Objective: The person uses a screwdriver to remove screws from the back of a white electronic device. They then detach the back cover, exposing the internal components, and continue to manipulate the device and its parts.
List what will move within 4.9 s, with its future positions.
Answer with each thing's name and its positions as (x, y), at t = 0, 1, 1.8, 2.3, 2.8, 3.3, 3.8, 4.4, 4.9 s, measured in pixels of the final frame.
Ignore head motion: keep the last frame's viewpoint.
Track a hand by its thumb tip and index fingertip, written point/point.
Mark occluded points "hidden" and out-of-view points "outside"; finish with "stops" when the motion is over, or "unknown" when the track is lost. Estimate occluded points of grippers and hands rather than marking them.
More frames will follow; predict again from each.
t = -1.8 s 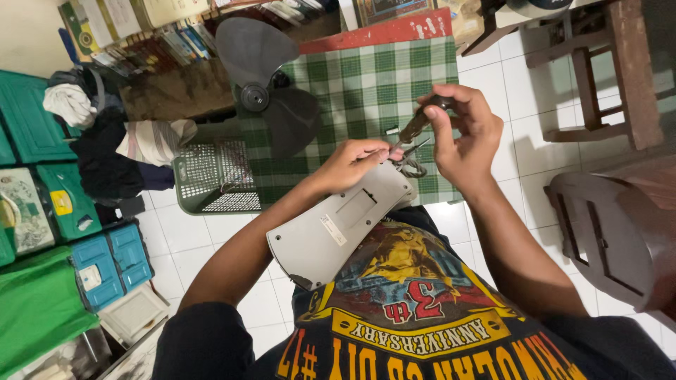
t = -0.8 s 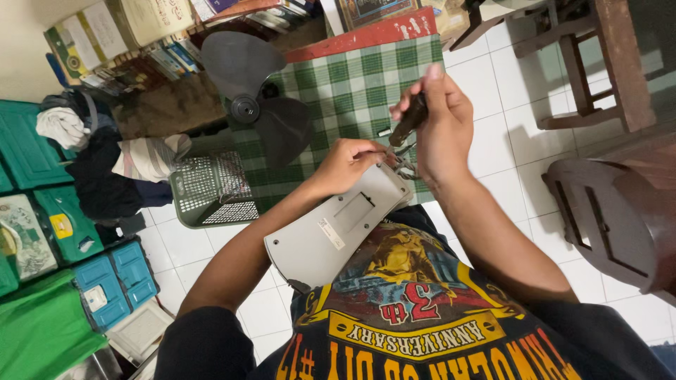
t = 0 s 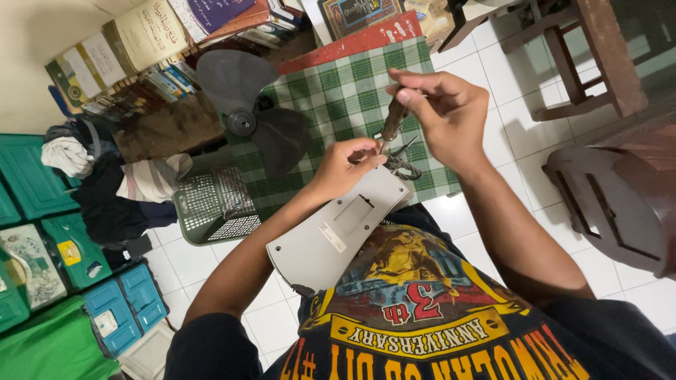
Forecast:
brown-handled screwdriver: (392, 125) (388, 120) (383, 119) (384, 116) (384, 115) (383, 115) (391, 117) (406, 104) (396, 138)
left hand: (381, 159)/(380, 154) (380, 154)/(379, 153) (382, 156)/(371, 155) (381, 154)/(374, 152) (378, 153)/(372, 152) (378, 154)/(371, 152) (379, 156)/(380, 152) (375, 164)/(376, 150) (364, 138)/(357, 131)
right hand: (403, 91)/(404, 79) (386, 106)/(396, 77) (386, 106)/(386, 74) (382, 112)/(388, 69) (387, 109)/(389, 71) (384, 110)/(392, 71) (396, 102)/(398, 67) (417, 80)/(436, 49) (372, 152)/(386, 144)

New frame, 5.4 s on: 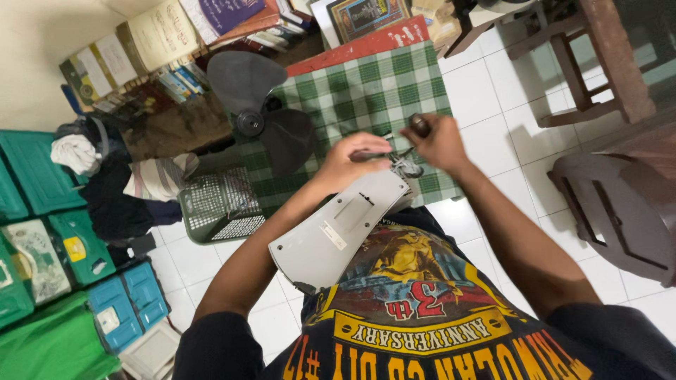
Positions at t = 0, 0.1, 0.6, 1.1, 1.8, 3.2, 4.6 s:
brown-handled screwdriver: (417, 129) (428, 128) (449, 126) (448, 145) (449, 135) (423, 134) (449, 153)
left hand: (383, 166)/(384, 146) (390, 183)/(399, 160) (379, 188)/(398, 170) (388, 192)/(401, 182) (388, 190)/(400, 181) (386, 193)/(397, 181) (395, 189)/(408, 179)
right hand: (403, 134)/(417, 137) (415, 128)/(434, 133) (455, 90)/(447, 85) (501, 100)/(460, 129) (508, 86)/(465, 115) (455, 79)/(436, 95) (496, 102)/(474, 121)

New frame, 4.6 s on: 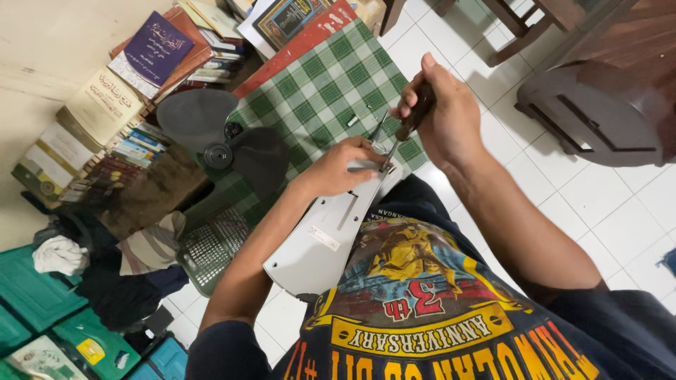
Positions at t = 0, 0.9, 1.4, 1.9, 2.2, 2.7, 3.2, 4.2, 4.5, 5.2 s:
brown-handled screwdriver: (407, 127) (389, 123) (367, 121) (367, 125) (365, 128) (359, 128) (359, 125) (350, 122) stops
left hand: (373, 178)/(382, 164) (378, 162)/(377, 156) (373, 163)/(366, 159) (373, 161)/(370, 154) (368, 160)/(375, 153) (367, 158)/(370, 151) (371, 158)/(367, 150) (369, 154)/(366, 144) stops
right hand: (432, 61)/(419, 87) (380, 106)/(389, 85) (366, 111)/(365, 72) (368, 115)/(363, 87) (363, 114)/(355, 85) (362, 119)/(353, 91) (360, 119)/(349, 89) (348, 133)/(339, 95) (345, 129)/(337, 84) (355, 115)/(337, 85)

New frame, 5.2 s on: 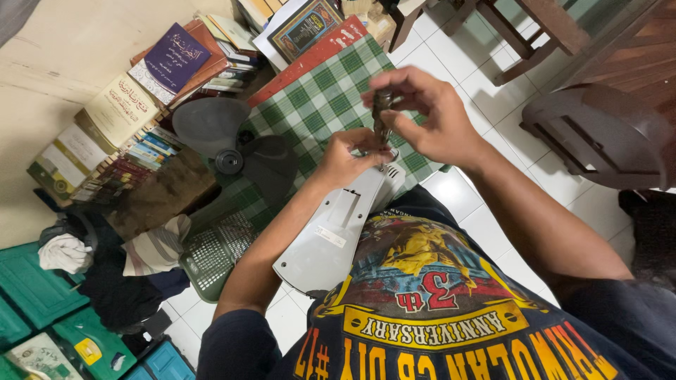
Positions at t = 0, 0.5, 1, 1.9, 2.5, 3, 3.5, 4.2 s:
brown-handled screwdriver: (382, 122) (384, 121) (381, 121) (382, 119) (380, 122) (360, 115) (347, 115) (356, 122)
white fan body housing: (337, 226) (336, 226) (336, 226) (338, 226) (337, 227) (338, 228) (346, 236) (367, 250)
white plastic back cover: (334, 225) (333, 225) (333, 225) (333, 225) (333, 226) (335, 227) (342, 235) (364, 250)
left hand: (388, 158)/(383, 150) (387, 158)/(379, 152) (387, 159)/(379, 153) (386, 158)/(379, 152) (387, 160)/(379, 151) (384, 149)/(374, 139) (377, 140)/(365, 136) (388, 150)/(374, 148)
right hand: (385, 114)/(371, 84) (388, 121)/(374, 71) (377, 123)/(370, 75) (376, 125)/(376, 80) (391, 130)/(382, 75) (387, 180)/(385, 174) (393, 180)/(394, 173) (400, 140)/(400, 137)

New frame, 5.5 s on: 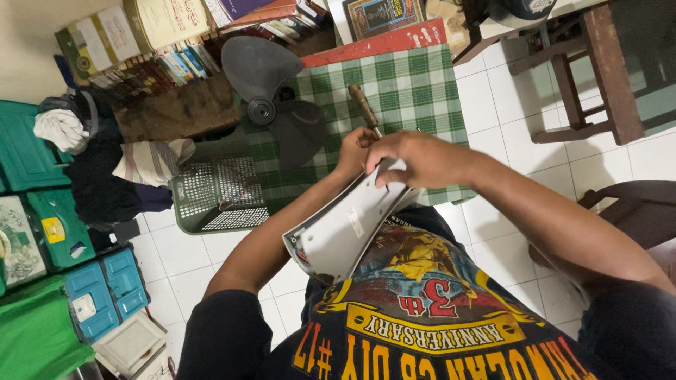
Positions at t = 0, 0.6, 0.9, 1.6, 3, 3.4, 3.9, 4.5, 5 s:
brown-handled screwdriver: (369, 116) (367, 115) (366, 114) (372, 119) (389, 99) (430, 114) (418, 138) (413, 157) (412, 152)
white fan body housing: (344, 222) (350, 220) (354, 217) (365, 215) (349, 217) (346, 202) (347, 192) (355, 188) (360, 184)
white plastic back cover: (354, 218) (394, 100) (464, 56) (447, 57) (398, 77) stops
left hand: (383, 148)/(377, 139) (385, 140)/(381, 132) (387, 141)/(377, 140) (392, 144)/(381, 143) (375, 140)/(372, 136) (339, 175)/(349, 165) (316, 219)/(332, 200) (324, 202)/(332, 191) (330, 196)/(335, 182)
right hand: (379, 188)/(369, 174) (437, 121)/(429, 109) (482, 85)/(483, 86) (436, 107)/(455, 88) (378, 107)/(377, 101) (437, 105)/(419, 101) (410, 148)/(415, 117) (399, 169)/(409, 136) (396, 163)/(453, 115)

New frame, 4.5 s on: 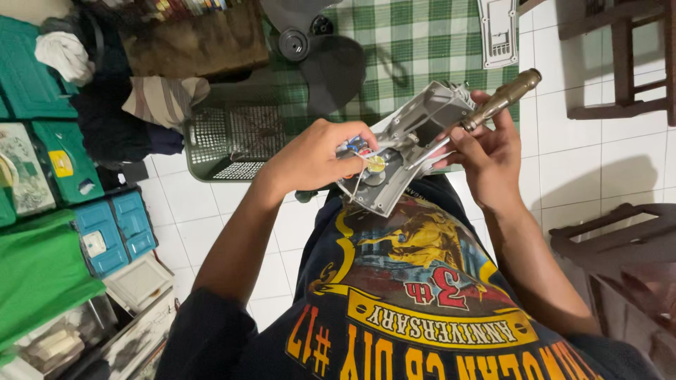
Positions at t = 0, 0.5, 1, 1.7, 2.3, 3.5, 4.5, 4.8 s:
brown-handled screwdriver: (475, 119) (477, 113) (475, 118) (454, 124) (453, 123) (453, 125) (441, 120) (428, 123)
white fan body housing: (402, 150) (408, 145) (411, 164) stops
left hand: (363, 163)/(373, 150) (370, 156)/(377, 140) (389, 173)/(401, 160) (396, 174)/(402, 164) (397, 173)/(398, 166) (399, 176)/(401, 167) (396, 180)/(393, 168) (397, 179)/(399, 167)
right hand: (457, 133)/(474, 93) (455, 125)/(543, 70) (455, 135)/(562, 54) (436, 146)/(532, 65) (434, 145)/(533, 64) (439, 150)/(508, 84) (435, 123)/(466, 87) (435, 116)/(451, 83)

